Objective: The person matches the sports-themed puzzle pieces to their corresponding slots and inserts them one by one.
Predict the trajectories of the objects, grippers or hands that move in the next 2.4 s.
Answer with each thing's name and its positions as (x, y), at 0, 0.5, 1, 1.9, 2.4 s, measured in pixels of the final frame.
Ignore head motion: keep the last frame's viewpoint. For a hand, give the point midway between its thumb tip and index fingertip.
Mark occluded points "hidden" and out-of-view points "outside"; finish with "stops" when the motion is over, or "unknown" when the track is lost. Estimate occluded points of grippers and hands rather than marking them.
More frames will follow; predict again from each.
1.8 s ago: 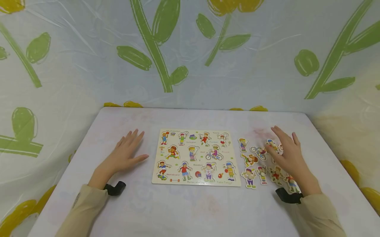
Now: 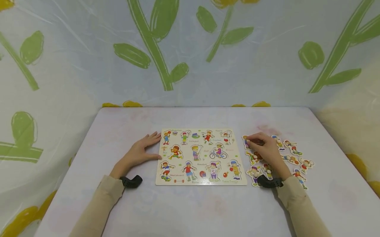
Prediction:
golfer puzzle piece: (247, 142) (247, 142) (247, 142) (244, 137) (236, 134)
right hand: (253, 140) (253, 140) (254, 140) (251, 135) (242, 131)

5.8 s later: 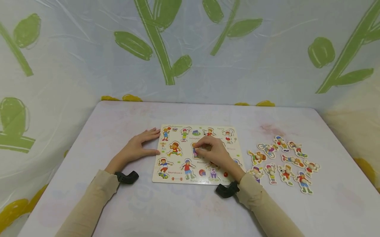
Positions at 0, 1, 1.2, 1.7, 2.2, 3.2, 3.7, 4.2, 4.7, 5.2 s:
runner puzzle piece: (257, 157) (257, 157) (257, 157) (257, 157) (257, 158) (257, 157) (254, 151) (240, 142) (220, 137) (199, 139)
right hand: (201, 149) (242, 138) (252, 139) (266, 153) (264, 160) (264, 159) (260, 152) (248, 142) (228, 136) (207, 138)

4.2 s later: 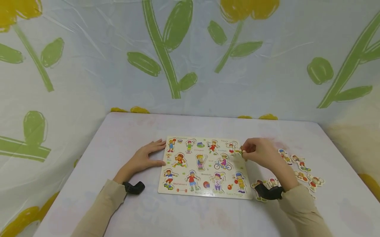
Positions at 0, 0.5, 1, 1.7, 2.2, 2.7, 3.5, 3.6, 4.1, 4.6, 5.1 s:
runner puzzle piece: (242, 154) (223, 149) (203, 150) (182, 156) (179, 161) stops
right hand: (250, 153) (231, 148) (210, 149) (191, 152) (186, 161) (185, 162) (184, 162) (184, 162) (190, 156) (207, 151) (230, 149)

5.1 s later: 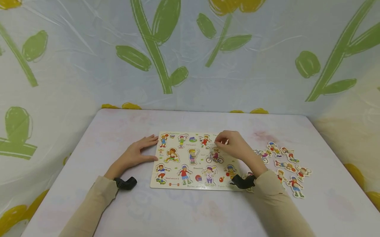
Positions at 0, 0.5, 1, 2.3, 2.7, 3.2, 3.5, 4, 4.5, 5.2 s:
cyclist puzzle piece: (262, 155) (261, 155) (261, 155) (252, 150) (242, 146) (226, 151) (217, 156) stops
right hand: (222, 143) (250, 142) (266, 152) (257, 149) (247, 146) (231, 149) (225, 154) (220, 158) stops

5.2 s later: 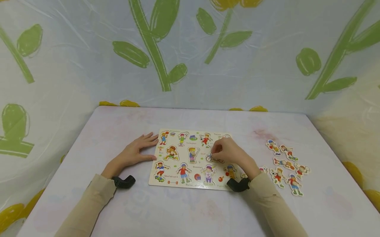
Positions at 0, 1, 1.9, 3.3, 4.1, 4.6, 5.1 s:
table tennis player puzzle piece: (273, 147) hidden (273, 146) (265, 140) (238, 162) (231, 174) (231, 175)
right hand: (219, 156) (253, 129) (279, 146) (270, 140) (243, 162) (237, 173) (236, 175)

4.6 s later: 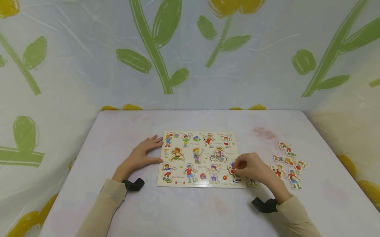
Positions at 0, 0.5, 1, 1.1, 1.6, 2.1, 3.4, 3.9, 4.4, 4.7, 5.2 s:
baseball player puzzle piece: hidden hidden hidden hidden hidden (253, 177) (251, 174) (249, 167) (245, 155) (240, 154) (224, 160)
right hand: (240, 170) (240, 172) (239, 173) (239, 172) (240, 172) (251, 167) (255, 173) (255, 166) (250, 155) (244, 153) (229, 159)

